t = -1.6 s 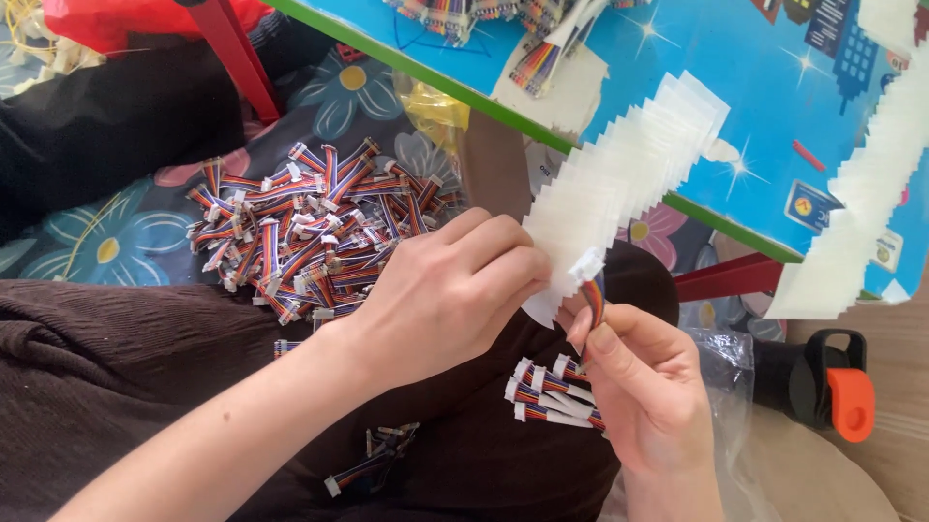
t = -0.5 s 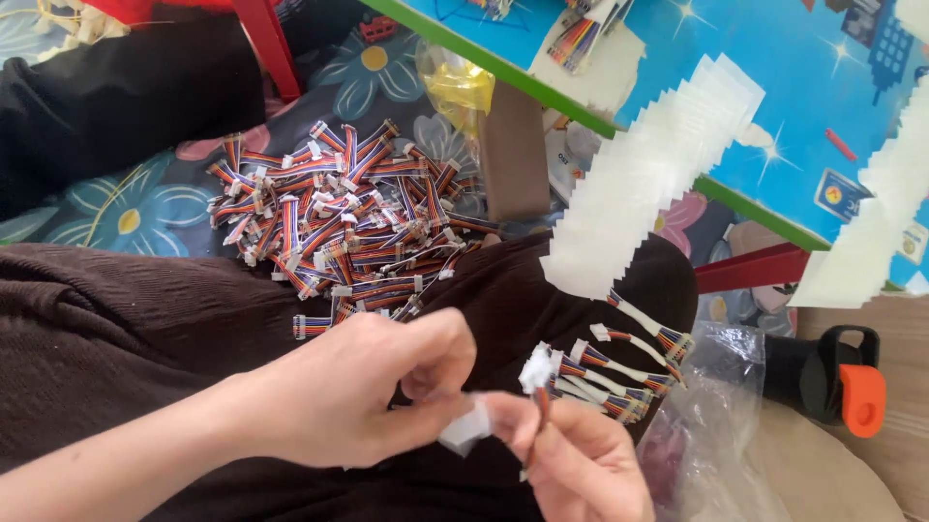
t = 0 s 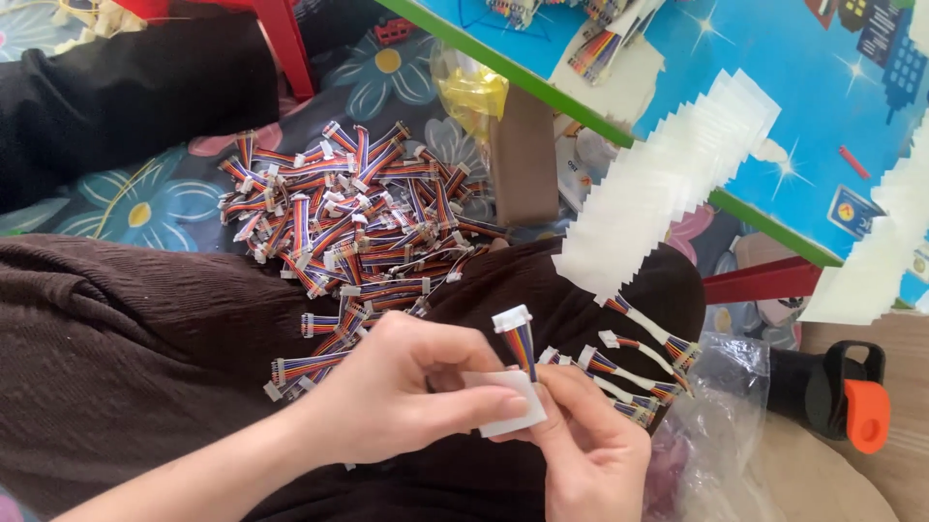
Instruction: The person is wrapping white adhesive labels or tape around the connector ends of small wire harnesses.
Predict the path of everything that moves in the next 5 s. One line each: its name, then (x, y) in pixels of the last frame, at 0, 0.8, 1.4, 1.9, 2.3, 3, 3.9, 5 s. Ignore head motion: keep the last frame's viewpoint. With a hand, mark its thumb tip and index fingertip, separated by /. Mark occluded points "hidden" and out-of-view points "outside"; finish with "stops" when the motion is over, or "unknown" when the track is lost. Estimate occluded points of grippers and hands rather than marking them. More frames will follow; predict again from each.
multicolored wire harness: (524, 362) (503, 359) (470, 398) (483, 407) (484, 399) (570, 377) hidden hidden
white adhesive label: (505, 402) (506, 363) (488, 388) (485, 407) (484, 399) (573, 380) hidden hidden
multicolored wire harness: hidden hidden hidden hidden hidden hidden (440, 354) (673, 281)
left hand: (507, 408)/(499, 412) (484, 313)/(468, 350) (451, 409)/(459, 413) (460, 421)/(469, 406) (466, 406)/(457, 392) (421, 309)/(428, 279) (444, 353)/(457, 325) (595, 251)/(601, 241)
right hand: (526, 400)/(513, 377) (522, 399)/(519, 384) (490, 431)/(513, 416) (514, 426)/(507, 411) (503, 419)/(497, 395) (585, 394)/(589, 386) (466, 376)/(447, 364) (682, 309)/(657, 311)

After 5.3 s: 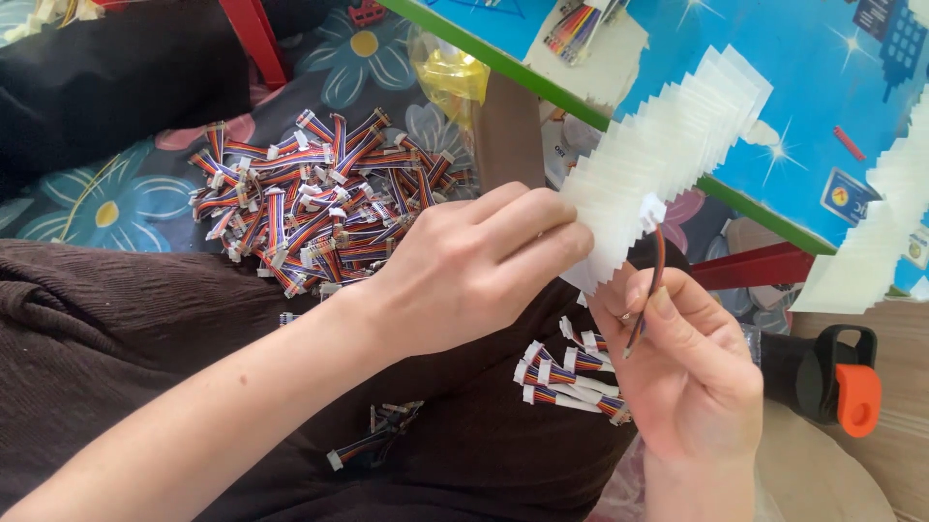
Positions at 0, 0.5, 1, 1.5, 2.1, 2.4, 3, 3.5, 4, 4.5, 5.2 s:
multicolored wire harness: (655, 276) (669, 283) (522, 395) (502, 363) (484, 346) (474, 364) (457, 408) (465, 404) (455, 405) (461, 409) (431, 402)
white adhesive label: (579, 273) (531, 308) (449, 412) (476, 398) (464, 371) (468, 361) (458, 401) (458, 375) (458, 395) (473, 405) (440, 404)
left hand: (559, 248)/(575, 237) (510, 347)/(510, 331) (450, 398)/(422, 376) (484, 406)/(475, 407) (492, 372)/(472, 379) (431, 359)/(413, 429) (441, 433)/(448, 431) (461, 377)/(445, 409) (440, 417)/(415, 429) (444, 433)/(435, 422) (415, 405)/(416, 403)
right hand: (667, 301)/(643, 302) (674, 315)/(650, 314) (535, 421)/(513, 421) (507, 408)/(500, 376) (509, 407)/(506, 383) (505, 402)/(518, 379) (474, 438)/(490, 431) (463, 433)/(470, 421) (469, 431)/(477, 421) (488, 428)/(480, 392) (452, 425)/(455, 402)

